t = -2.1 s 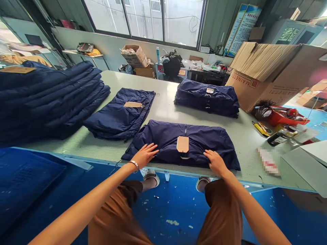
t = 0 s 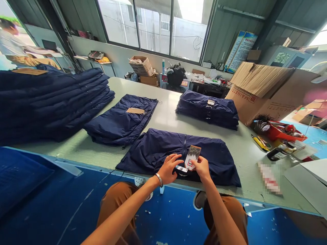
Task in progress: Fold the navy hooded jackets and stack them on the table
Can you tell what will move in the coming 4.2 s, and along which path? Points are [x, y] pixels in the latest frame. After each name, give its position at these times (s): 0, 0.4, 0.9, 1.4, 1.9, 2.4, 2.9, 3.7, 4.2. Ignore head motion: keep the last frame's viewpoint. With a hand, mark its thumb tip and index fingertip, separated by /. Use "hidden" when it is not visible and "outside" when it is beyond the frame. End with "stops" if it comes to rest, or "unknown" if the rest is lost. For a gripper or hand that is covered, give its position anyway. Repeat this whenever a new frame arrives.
left hand: [176, 171]/[183, 163] [179, 164]/[181, 166] [184, 166]/[184, 168] [180, 157]/[183, 156] [179, 164]/[181, 156] [179, 164]/[181, 157] [184, 165]/[186, 156] [172, 156]/[174, 148] [165, 157]/[163, 149]
right hand: [190, 159]/[191, 158] [187, 154]/[189, 152] [193, 162]/[191, 161] [183, 167]/[182, 167] [189, 158]/[190, 158] [191, 158]/[191, 156] [186, 164]/[187, 154] [205, 160]/[206, 152] unknown

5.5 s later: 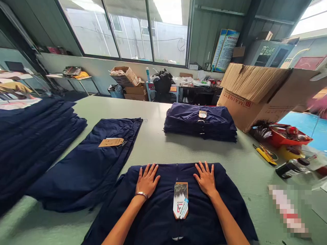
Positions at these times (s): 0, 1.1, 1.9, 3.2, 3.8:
navy hooded jacket: [175, 204] [177, 205] [181, 205] [182, 201] [186, 192]
left hand: [157, 175]/[158, 165] [102, 212]/[101, 202] [127, 216]/[120, 221] [139, 210]/[137, 202] [148, 191]/[146, 181]
right hand: [195, 173]/[196, 164] [239, 201]/[242, 192] unknown

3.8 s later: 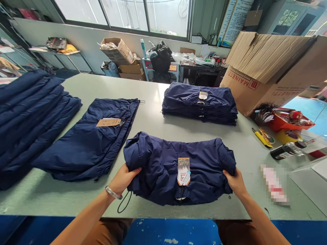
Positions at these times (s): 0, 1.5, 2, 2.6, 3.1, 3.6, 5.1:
navy hooded jacket: [180, 169] [197, 94] [200, 95] stops
navy hooded jacket: [93, 137] [93, 137] [93, 137] [93, 137] [103, 134] [106, 136] [169, 149]
left hand: [144, 167]/[142, 159] [167, 97]/[163, 96] [152, 115]/[148, 111] [114, 150]/[106, 145] [103, 164]/[100, 160] [94, 170]/[98, 167] [90, 173]/[82, 165]

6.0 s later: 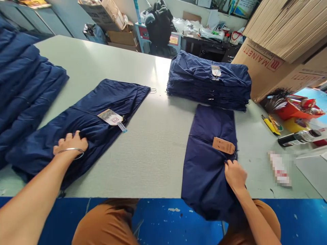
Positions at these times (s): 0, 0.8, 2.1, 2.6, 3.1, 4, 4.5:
navy hooded jacket: [212, 160] [207, 151] [202, 159] [193, 159] [192, 158] [192, 161] [190, 162]
left hand: [89, 139]/[80, 133] [173, 168]/[173, 153] [152, 155]/[157, 147] [147, 153]/[144, 140] [152, 150]/[147, 139] [152, 158]/[149, 146] [133, 152]/[128, 139]
right hand: [226, 163]/[228, 164] [223, 142]/[224, 137] [188, 173]/[185, 171] [216, 146]/[209, 142] [226, 138]/[227, 130] [230, 155]/[230, 148] [236, 144]/[239, 137]

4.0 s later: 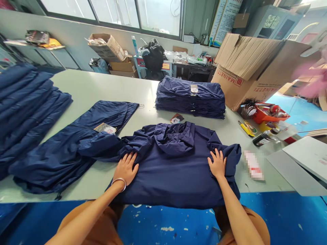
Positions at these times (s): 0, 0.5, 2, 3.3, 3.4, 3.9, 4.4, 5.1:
navy hooded jacket: [175, 165] [171, 165] [172, 160] [170, 158] [171, 157] [171, 157] [171, 157] [175, 157]
left hand: [137, 164]/[136, 153] [120, 158]/[117, 148] [157, 136]/[155, 138] [160, 128]/[161, 121] [163, 132]/[165, 125] [161, 130]/[161, 124] [159, 154]/[161, 143] [164, 155]/[166, 149]
right hand: [209, 158]/[210, 152] [214, 147]/[218, 142] [189, 140]/[188, 134] [184, 133]/[183, 126] [182, 135]/[180, 128] [183, 129]/[185, 124] [190, 150]/[189, 141] [217, 155]/[220, 148]

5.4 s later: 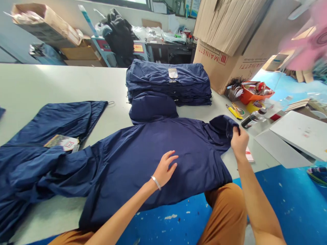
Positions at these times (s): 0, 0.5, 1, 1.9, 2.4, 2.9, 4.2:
left hand: [174, 163]/[178, 158] [121, 157]/[143, 156] [145, 160]/[142, 158] [114, 165]/[111, 163] [112, 167]/[107, 163] [112, 168]/[109, 165] [143, 167]/[138, 156]
right hand: [233, 127]/[229, 129] [170, 165]/[167, 156] [195, 155]/[193, 154] [192, 146]/[192, 138] [191, 140]/[192, 132] [193, 132]/[196, 126] [164, 159]/[164, 148]

